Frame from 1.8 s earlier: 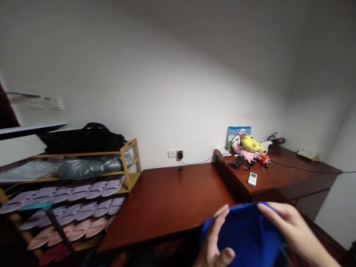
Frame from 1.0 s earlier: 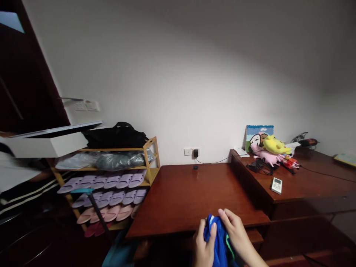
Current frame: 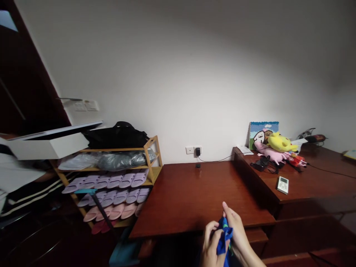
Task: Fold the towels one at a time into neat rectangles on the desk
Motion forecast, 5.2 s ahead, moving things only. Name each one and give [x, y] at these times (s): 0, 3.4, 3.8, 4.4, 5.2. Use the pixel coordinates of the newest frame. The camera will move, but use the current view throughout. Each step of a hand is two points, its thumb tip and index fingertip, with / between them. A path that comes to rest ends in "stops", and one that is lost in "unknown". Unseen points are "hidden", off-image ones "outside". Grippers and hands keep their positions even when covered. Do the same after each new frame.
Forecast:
light blue towel: hidden hidden [204, 213] [206, 192] [193, 196]
royal blue towel: [224, 239] [171, 169] stops
left hand: [228, 239]/[228, 233] [169, 173]/[167, 171] [201, 217]/[205, 208] [188, 181]/[194, 174] [194, 171]/[191, 174]

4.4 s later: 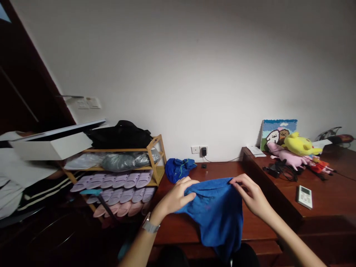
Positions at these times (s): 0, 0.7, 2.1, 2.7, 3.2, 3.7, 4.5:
light blue towel: [217, 211] [202, 214] [204, 202] [204, 208] [205, 214] [204, 210] [207, 212]
left hand: [195, 194]/[201, 185] [203, 184]/[198, 186] [156, 220]/[160, 217] [153, 231]/[157, 219] [147, 229]/[151, 227] [166, 201]/[167, 194] [172, 194]/[170, 189]
right hand: [234, 184]/[230, 185] [222, 240]/[218, 225] unknown

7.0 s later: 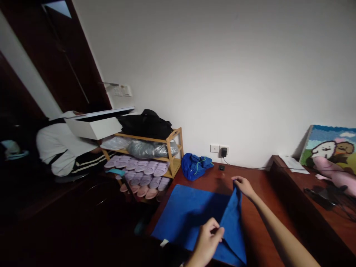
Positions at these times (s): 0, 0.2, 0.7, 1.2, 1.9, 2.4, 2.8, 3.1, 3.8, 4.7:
light blue towel: [206, 219] [195, 219] [188, 216] [185, 215] [231, 221] [252, 224] [240, 216] [227, 216] [221, 220] [224, 217]
left hand: [225, 228]/[220, 234] [173, 223]/[169, 232] unknown
right hand: [234, 180]/[231, 179] [194, 176]/[192, 177] [175, 191]/[172, 192] [184, 181]/[182, 182] [265, 185]/[262, 187] [313, 212]/[308, 212] [263, 175]/[262, 176] [245, 192]/[242, 190] [242, 213]/[241, 201] [243, 206]/[245, 199]

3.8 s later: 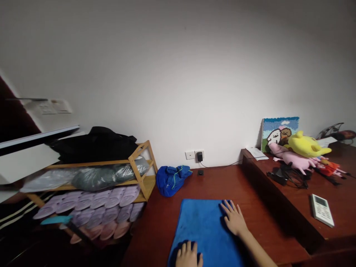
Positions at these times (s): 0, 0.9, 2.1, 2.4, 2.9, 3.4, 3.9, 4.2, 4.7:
light blue towel: [206, 232] [208, 227] [210, 221] [200, 220] [206, 234] [203, 235] [206, 234] stops
left hand: [198, 251]/[197, 239] [210, 231]/[208, 217] [205, 209]/[201, 198] [218, 211]/[215, 201] [189, 209]/[184, 200] [227, 220]/[223, 208] [187, 225]/[180, 214] [200, 230]/[198, 216] [195, 238]/[189, 224]
right hand: [225, 216]/[222, 204] [225, 208]/[226, 199] [222, 206]/[225, 197] [223, 206]/[225, 197] [224, 205]/[226, 197] [225, 212]/[227, 202] [227, 218]/[229, 207] [231, 232]/[232, 219] [231, 234]/[232, 220]

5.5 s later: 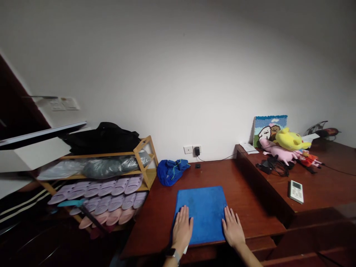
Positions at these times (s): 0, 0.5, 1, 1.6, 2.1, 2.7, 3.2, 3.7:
light blue towel: [201, 215] [201, 214] [201, 218] [198, 217] [199, 220] [209, 209] [225, 181] [227, 176]
left hand: [192, 217]/[189, 207] [196, 211]/[193, 201] [184, 212]/[180, 203] [212, 198]/[211, 189] [164, 208]/[161, 201] [158, 210]/[156, 203] unknown
right hand: [223, 219]/[225, 208] [223, 218]/[225, 207] [216, 194]/[218, 187] [216, 196]/[218, 188] [216, 195]/[218, 187] [198, 209]/[202, 199] [217, 180]/[219, 174] [221, 174]/[222, 169]

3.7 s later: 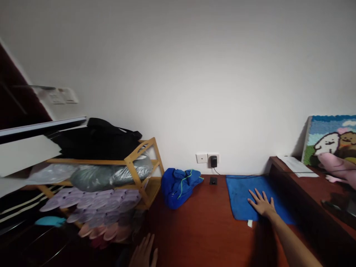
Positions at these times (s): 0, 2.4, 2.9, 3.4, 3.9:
light blue towel: [256, 199] outside stops
royal blue towel: [175, 189] outside outside outside [234, 264]
left hand: [154, 251]/[155, 237] outside outside outside/[102, 256] unknown

